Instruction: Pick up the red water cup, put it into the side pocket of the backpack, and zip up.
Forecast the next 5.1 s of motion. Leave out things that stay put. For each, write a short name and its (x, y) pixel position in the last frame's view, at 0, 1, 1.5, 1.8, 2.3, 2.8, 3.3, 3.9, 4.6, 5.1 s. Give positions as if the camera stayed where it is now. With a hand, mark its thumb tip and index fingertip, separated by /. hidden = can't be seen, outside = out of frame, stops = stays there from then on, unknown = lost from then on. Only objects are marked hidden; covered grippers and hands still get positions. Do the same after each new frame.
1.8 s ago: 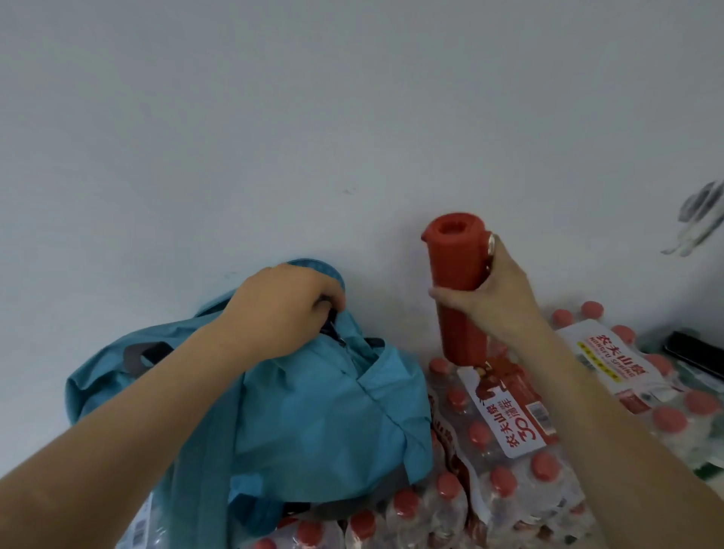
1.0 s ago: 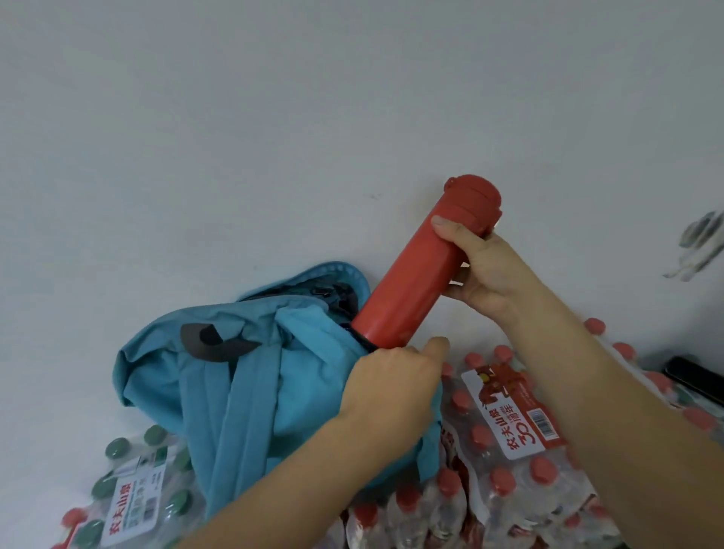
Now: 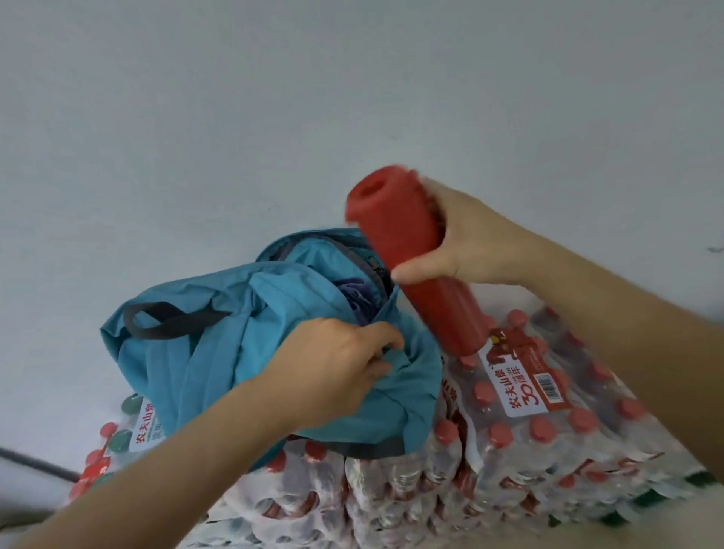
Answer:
red thermos cup: (416, 258) (286, 235) (180, 345) (187, 347) (229, 329) (222, 308) (208, 343) (156, 348) (251, 308) (262, 319)
teal backpack: (277, 340) (256, 400) (284, 433) (288, 438) (291, 408) (295, 409) (304, 421) (293, 420) (301, 417) (294, 412)
left hand: (393, 361)/(402, 339) (264, 431)/(282, 410) (291, 476)/(298, 478) (283, 440)/(289, 448) (310, 417)/(295, 429) (294, 376)/(284, 396) (299, 397)/(191, 357) (272, 390)/(217, 379) (312, 386)/(274, 349) (282, 388)/(281, 389)
right hand: (388, 278)/(385, 201) (258, 212)/(258, 186) (136, 355)/(116, 289) (151, 376)/(138, 294) (190, 342)/(193, 293) (187, 330)/(194, 276) (184, 333)/(176, 323) (296, 362)/(287, 375) (258, 362)/(242, 310) (290, 376)/(264, 346)

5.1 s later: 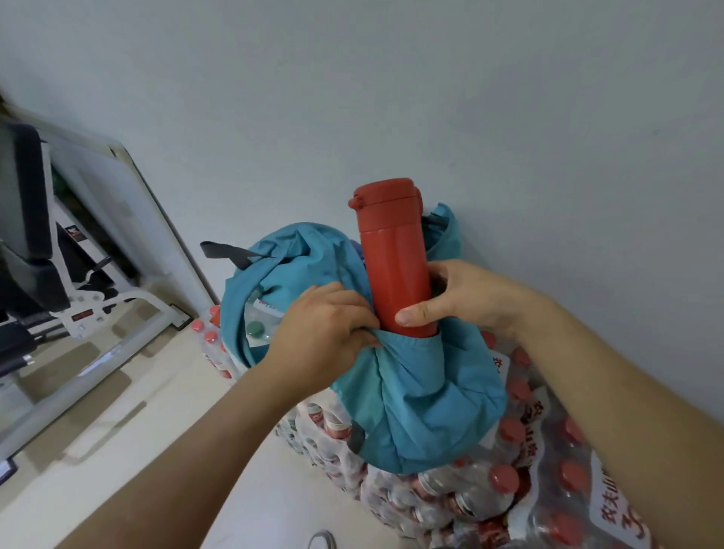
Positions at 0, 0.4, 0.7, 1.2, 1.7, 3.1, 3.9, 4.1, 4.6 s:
red thermos cup: (396, 263) (440, 236) (392, 241) (323, 201) (461, 256) (503, 247) (672, 316) (658, 331) outside
teal backpack: (379, 357) (380, 333) (366, 325) (352, 295) (395, 325) (398, 303) (443, 314) (454, 319) (448, 319)
left hand: (380, 331)/(378, 331) (415, 322)/(412, 327) (435, 330)/(417, 324) (443, 328)/(423, 327) (470, 324)/(592, 292) (506, 327)/(522, 288) (555, 279)/(571, 298) (563, 301)/(560, 322) (610, 272)/(618, 285)
right hand: (393, 325)/(384, 287) (423, 277)/(427, 242) (394, 244)/(420, 189) (434, 272)/(474, 213) (509, 344)/(571, 295) (545, 297)/(643, 246) (645, 329)/(629, 308) (625, 339)/(610, 333) (597, 344)/(585, 348)

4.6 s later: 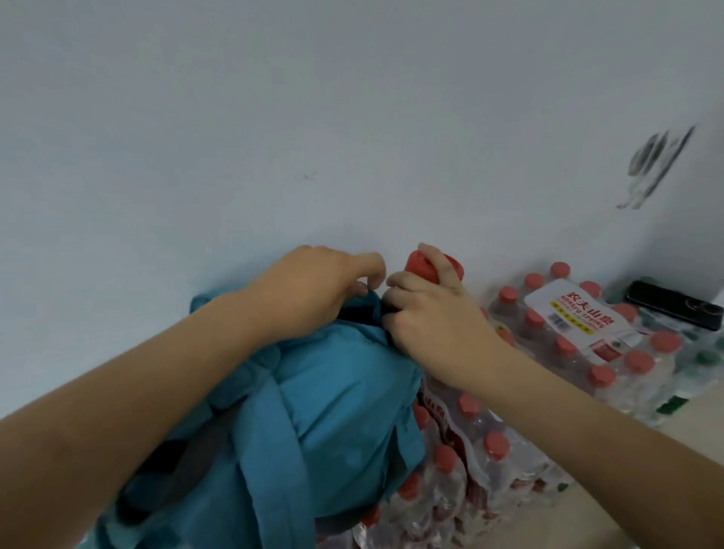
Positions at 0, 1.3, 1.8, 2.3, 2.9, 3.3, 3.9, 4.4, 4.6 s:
teal backpack: (300, 413) (297, 426) (312, 422) (310, 427) (315, 426) (312, 427) (316, 412) stops
left hand: (362, 279)/(373, 282) (339, 330)/(359, 322) (410, 330)/(395, 335) (385, 325)/(387, 341) (384, 323)/(392, 332) (379, 317)/(391, 324) (368, 258)/(376, 258) (389, 283)/(383, 283) (362, 263)/(361, 270)
right hand: (400, 325)/(397, 333) (380, 313)/(404, 329) (410, 322)/(423, 349) (388, 354)/(368, 348) (380, 360)/(370, 357) (387, 357)/(390, 358) (388, 311)/(371, 287) (372, 303)/(378, 307) (392, 298)/(388, 298)

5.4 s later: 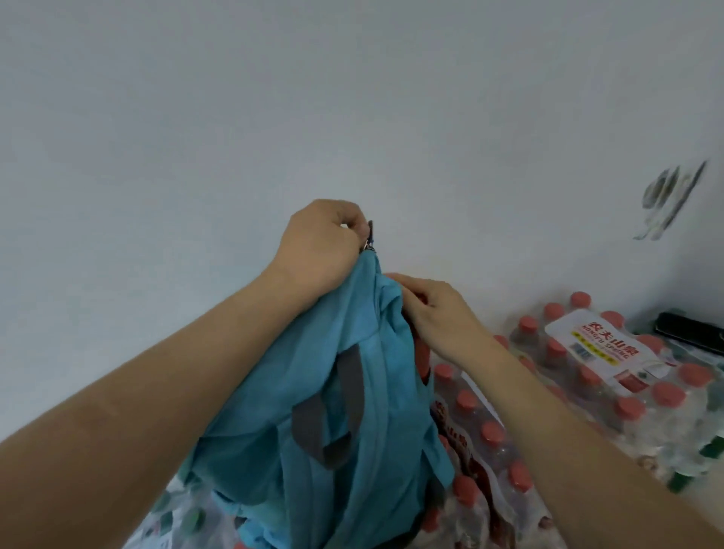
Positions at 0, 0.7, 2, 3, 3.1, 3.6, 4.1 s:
teal backpack: (334, 408) (307, 399) (280, 428) (265, 415) (261, 417) (253, 437) (271, 435)
left hand: (351, 232)/(363, 248) (239, 206)/(255, 229) (157, 469)/(176, 459) (172, 297)/(195, 310) (177, 309)/(188, 324) (246, 382)/(220, 322) (279, 405)/(257, 347)
right hand: (385, 281)/(369, 285) (346, 248)/(320, 248) (243, 215)/(246, 221) (317, 323)/(336, 303) (322, 313)/(336, 304) (323, 298)/(285, 256) (294, 355)/(261, 317)

